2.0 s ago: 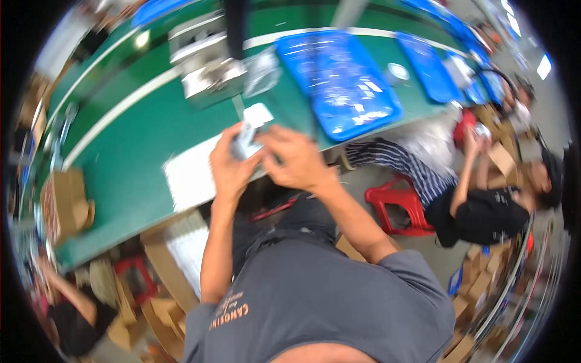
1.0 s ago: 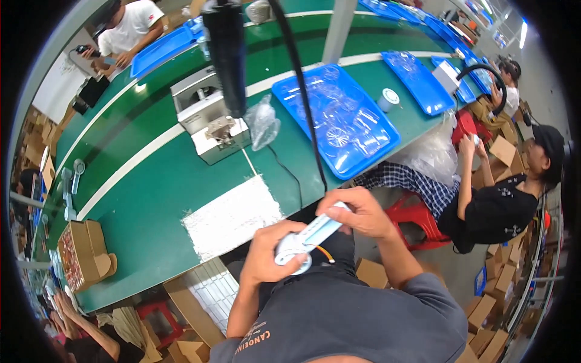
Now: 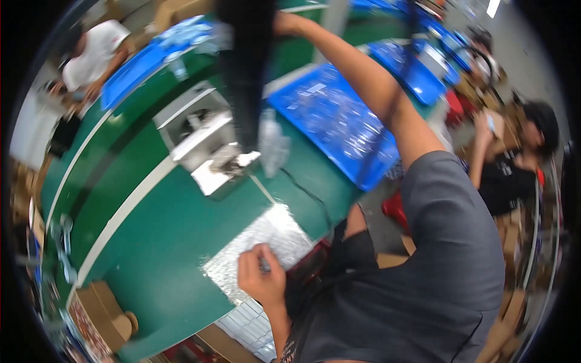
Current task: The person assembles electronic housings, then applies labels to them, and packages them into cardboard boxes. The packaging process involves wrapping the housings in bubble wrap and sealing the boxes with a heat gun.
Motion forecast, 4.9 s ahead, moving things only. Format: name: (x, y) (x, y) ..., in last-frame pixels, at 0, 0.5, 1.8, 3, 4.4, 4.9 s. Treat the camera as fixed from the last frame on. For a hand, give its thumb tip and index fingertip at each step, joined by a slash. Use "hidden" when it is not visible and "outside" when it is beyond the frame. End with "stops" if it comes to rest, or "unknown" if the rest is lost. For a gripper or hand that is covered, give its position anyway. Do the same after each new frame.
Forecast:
light blue handheld fan body: (218, 38) (291, 23) hidden hidden hidden hidden
round fan head with wires: (427, 104) (427, 104) (460, 117) (325, 221) (312, 231) (309, 225)
light blue fan handle: hidden hidden hidden (277, 294) (355, 297) (271, 215)
left hand: (286, 239)/(285, 242) (283, 237)/(279, 237) (211, 310)/(219, 307) (287, 296)/(279, 295) (368, 316)/(364, 285) (284, 222)/(264, 197)
right hand: (309, 6)/(308, 7) (426, 163)/(417, 169) (466, 120)/(466, 105) (339, 214)/(332, 182) (331, 225)/(324, 219) (310, 222)/(310, 218)

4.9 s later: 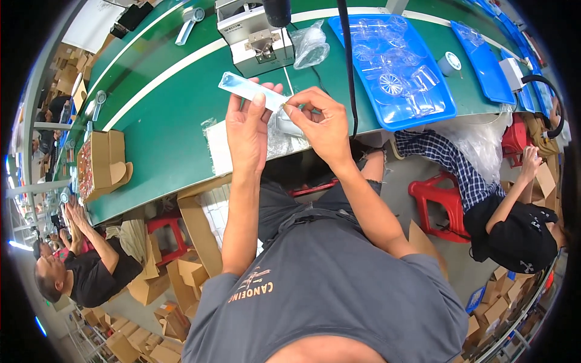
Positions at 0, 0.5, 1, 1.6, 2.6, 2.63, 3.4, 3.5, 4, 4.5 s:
round fan head with wires: (290, 121) (287, 122) (290, 124) (290, 125) (285, 139) (290, 141) (356, 171) (398, 162) outside hidden
light blue fan handle: (252, 92) (302, 92) (305, 100) (304, 105) (320, 105) (321, 105) (396, 145) (431, 128) outside hidden
left hand: (259, 95)/(253, 81) (309, 120)/(285, 87) (311, 135)/(292, 103) (304, 133)/(293, 103) (309, 138)/(295, 104) (308, 142)/(297, 107) (295, 149)/(296, 129) (273, 139)/(271, 132) (256, 137)/(254, 136) (269, 183)/(269, 189)
right hand: (287, 111)/(288, 106) (296, 107)/(299, 81) (300, 114)/(304, 88) (296, 119)/(302, 90) (332, 101)/(316, 127) (333, 97)/(314, 131) (416, 121)/(401, 133) (445, 104)/(432, 118) outside outside

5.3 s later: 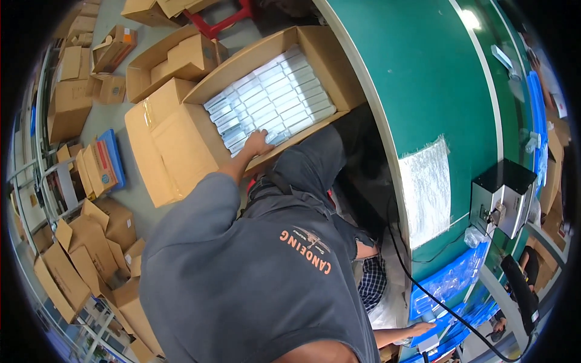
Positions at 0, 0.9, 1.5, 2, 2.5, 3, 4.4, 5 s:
round fan head with wires: hidden (424, 309) (417, 323) (446, 240) (444, 241) (444, 248) (438, 234) (439, 237)
light blue fan handle: hidden (257, 108) (447, 214) (482, 199) (484, 211) (467, 235) (447, 247) (447, 247)
light blue fan handle: hidden (255, 91) (439, 200) (452, 192) (450, 171) stops
left hand: (271, 148)/(262, 133) (262, 103)/(269, 99) (438, 210)/(456, 208) (468, 206)/(482, 193) (479, 210)/(492, 208) (460, 232)/(482, 237) (421, 240)/(452, 227) (423, 241)/(455, 234)
right hand: (435, 301)/(439, 297) (433, 317)/(430, 314) (417, 329)/(427, 325) (450, 226)/(456, 229) (462, 235)/(466, 235) (454, 239)/(468, 241) (445, 244)/(455, 248) (445, 247)/(457, 252)

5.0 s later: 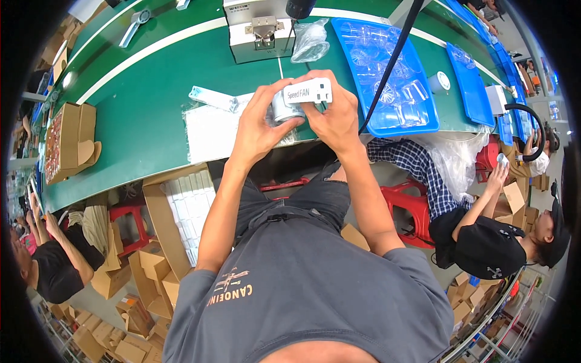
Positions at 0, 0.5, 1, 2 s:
round fan head with wires: (286, 107) (285, 107) (299, 152) hidden
light blue fan handle: (308, 92) (307, 87) (349, 127) outside
light blue fan handle: (213, 99) (213, 99) (213, 99) (234, 95)
left hand: (301, 122)/(292, 82) (303, 119)/(292, 88) (309, 154)/(315, 126) (242, 114)/(216, 97)
right hand: (304, 96)/(308, 80) (306, 95)/(312, 88) (364, 126)/(357, 99) outside

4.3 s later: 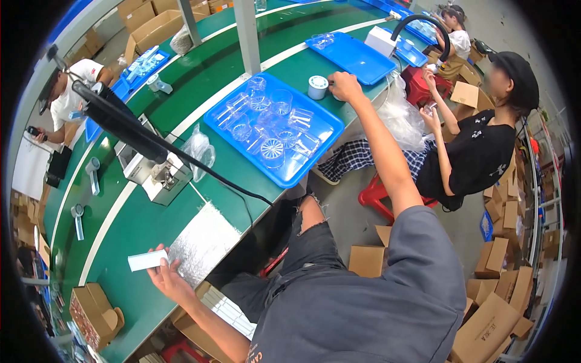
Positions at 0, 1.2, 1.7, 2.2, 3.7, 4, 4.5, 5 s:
light blue fan handle: (148, 260) (157, 247) (167, 246) (183, 242) (207, 228) (208, 235) (210, 235) (196, 247)
round fan head with wires: (318, 87) (164, 235) (161, 241) stops
round fan head with wires: (334, 85) (191, 219) (266, 142) (219, 237) (233, 223) (229, 225) (202, 248) (202, 248)
left hand: (160, 260)/(148, 250) (173, 250)/(155, 238) (183, 243)/(164, 238) (195, 236)/(181, 231) (218, 223)/(208, 219) (219, 224)/(208, 223) (219, 221)/(208, 223) (213, 229)/(200, 231)
right hand: (330, 87)/(327, 83) (175, 216)/(175, 213) (270, 130)/(263, 132) (209, 230)/(204, 228) (223, 219)/(224, 217) (217, 221)/(216, 219) (283, 280)/(269, 286) (212, 255)/(207, 247)

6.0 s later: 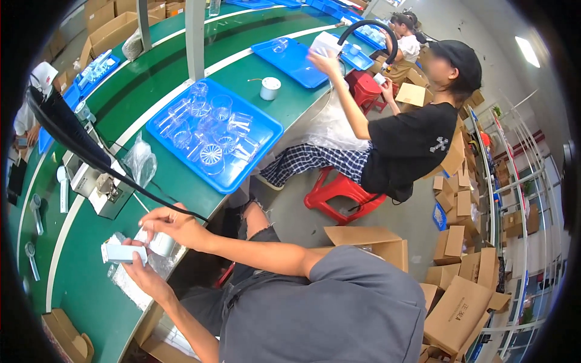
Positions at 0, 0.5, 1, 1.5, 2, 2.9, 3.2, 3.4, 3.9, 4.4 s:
light blue fan handle: (124, 254) (126, 232) (137, 239) (131, 242) (160, 209) (155, 214) (157, 215) (162, 212) (155, 197) (141, 223)
round fan head with wires: (163, 241) (161, 237) (167, 234) (160, 240) (169, 233) (159, 235) (164, 233) (164, 232) (162, 225) (169, 236)
left hand: (132, 250)/(128, 238) (134, 226)/(132, 220) (149, 226)/(134, 226) (142, 231)/(130, 230) (185, 226)/(152, 220) (180, 232)/(151, 215) (184, 229)/(158, 212) (185, 229)/(158, 212) (180, 217)/(158, 212) (173, 230)/(154, 223)
right hand: (147, 224)/(142, 226) (156, 229)/(155, 225) (160, 231)/(161, 227) (160, 241)/(155, 234) (167, 222)/(159, 209) (164, 227)/(152, 213) (166, 226)/(151, 211) (169, 223)/(154, 209) (174, 221)/(166, 212) (171, 224)/(170, 218)

